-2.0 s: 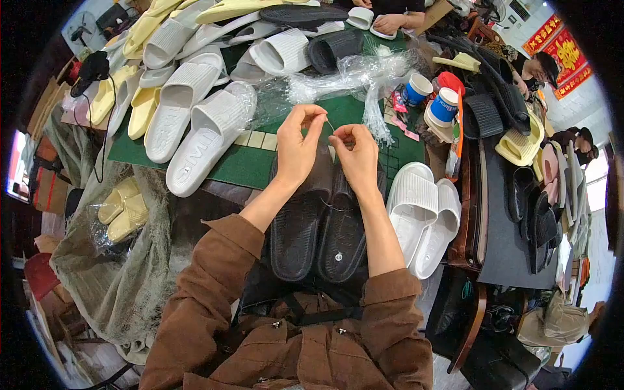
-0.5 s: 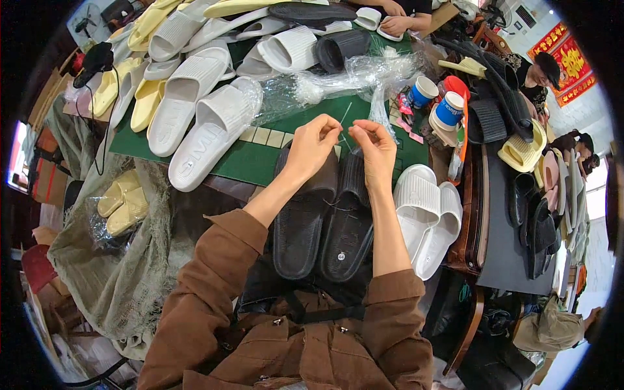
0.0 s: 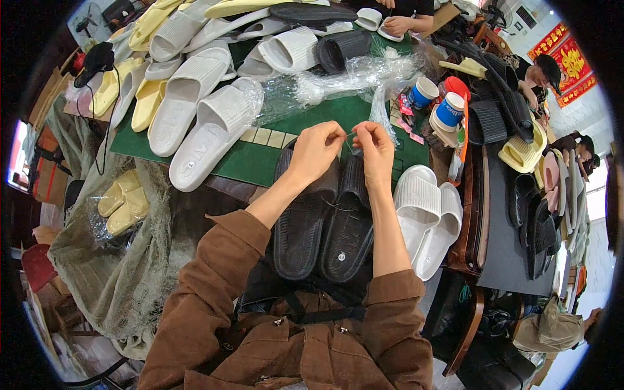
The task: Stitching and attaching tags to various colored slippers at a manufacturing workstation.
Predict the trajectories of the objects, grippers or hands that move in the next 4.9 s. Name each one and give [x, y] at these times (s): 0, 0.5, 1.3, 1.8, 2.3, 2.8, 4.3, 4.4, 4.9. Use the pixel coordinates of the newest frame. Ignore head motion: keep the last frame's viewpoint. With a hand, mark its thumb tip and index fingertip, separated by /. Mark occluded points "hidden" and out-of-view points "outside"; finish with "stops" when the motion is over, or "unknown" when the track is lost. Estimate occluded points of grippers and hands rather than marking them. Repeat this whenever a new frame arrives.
right hand: [358, 127]/[354, 126] [353, 131]/[353, 131] [376, 127]/[377, 128] [351, 131]/[350, 130] [367, 129]/[367, 129] [362, 128]/[362, 129] [358, 129]/[356, 127] [352, 132]/[350, 130] [358, 129]/[356, 128]

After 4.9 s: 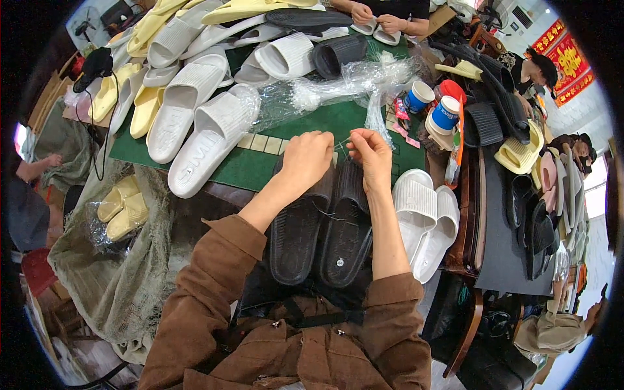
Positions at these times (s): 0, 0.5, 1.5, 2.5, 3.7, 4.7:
thin white plastic tag string: [341, 143] [353, 131] [347, 132] [346, 134] [354, 137] [358, 133]
left hand: [327, 147]/[326, 146] [345, 133]/[345, 131] [340, 136]/[338, 135] [344, 131]/[342, 127] [344, 140]/[341, 138] [339, 140]/[339, 139]
right hand: [354, 134]/[351, 133] [363, 127]/[359, 126] [351, 132]/[347, 128] [345, 137]/[343, 135] [368, 130]/[367, 125] [388, 127]/[383, 123]

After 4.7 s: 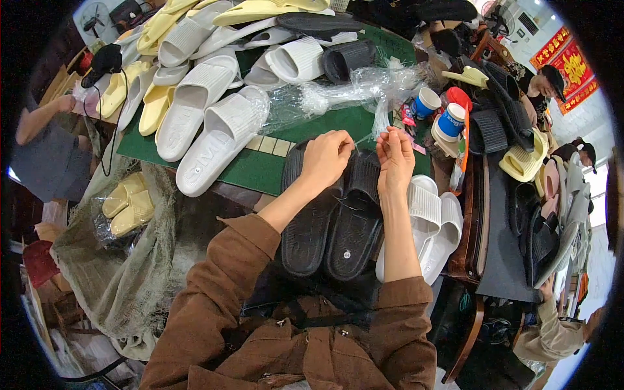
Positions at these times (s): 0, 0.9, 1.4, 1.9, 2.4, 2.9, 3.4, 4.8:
thin white plastic tag string: [366, 138] [369, 142] [351, 128] [353, 127] [349, 131] stops
left hand: [347, 144]/[347, 144] [347, 150]/[347, 148] [340, 133]/[341, 131] [345, 132]/[345, 133] [344, 132]/[343, 132] stops
right hand: [395, 133]/[390, 129] [398, 118]/[390, 118] [362, 135]/[360, 134] [360, 138]/[361, 136] [355, 141]/[357, 138] [355, 141]/[356, 139] [354, 143]/[355, 142] [350, 146]/[353, 145]

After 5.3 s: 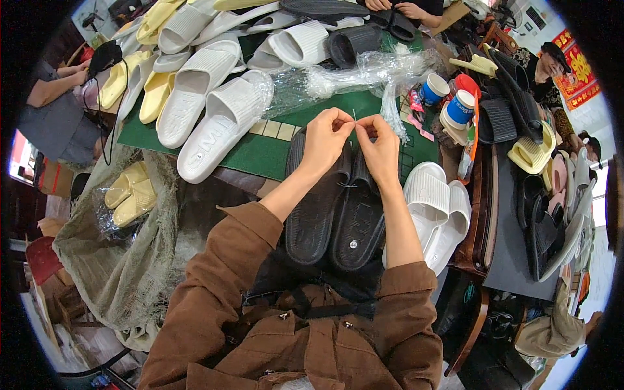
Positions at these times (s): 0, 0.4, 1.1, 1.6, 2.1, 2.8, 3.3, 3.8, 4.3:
right hand: [358, 127]/[360, 125] [358, 129]/[361, 129] [351, 136]/[355, 136] [358, 131]/[361, 133] [357, 133]/[360, 135] [358, 126]/[359, 122] [363, 123]/[366, 120] [366, 110]/[365, 99] [361, 118]/[359, 112]

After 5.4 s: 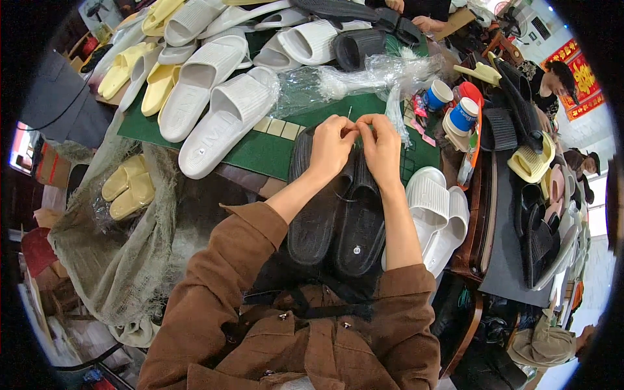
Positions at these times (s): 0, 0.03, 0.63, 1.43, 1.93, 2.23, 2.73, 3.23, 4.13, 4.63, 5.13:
left hand: [357, 132]/[352, 131] [357, 132]/[352, 131] [354, 123]/[351, 123] [352, 120]/[348, 119] [354, 123]/[351, 125] [354, 125]/[349, 126] [348, 116]/[346, 118] [349, 118]/[347, 119] [347, 116]/[344, 118] [348, 115]/[347, 116] [350, 119]/[348, 122]

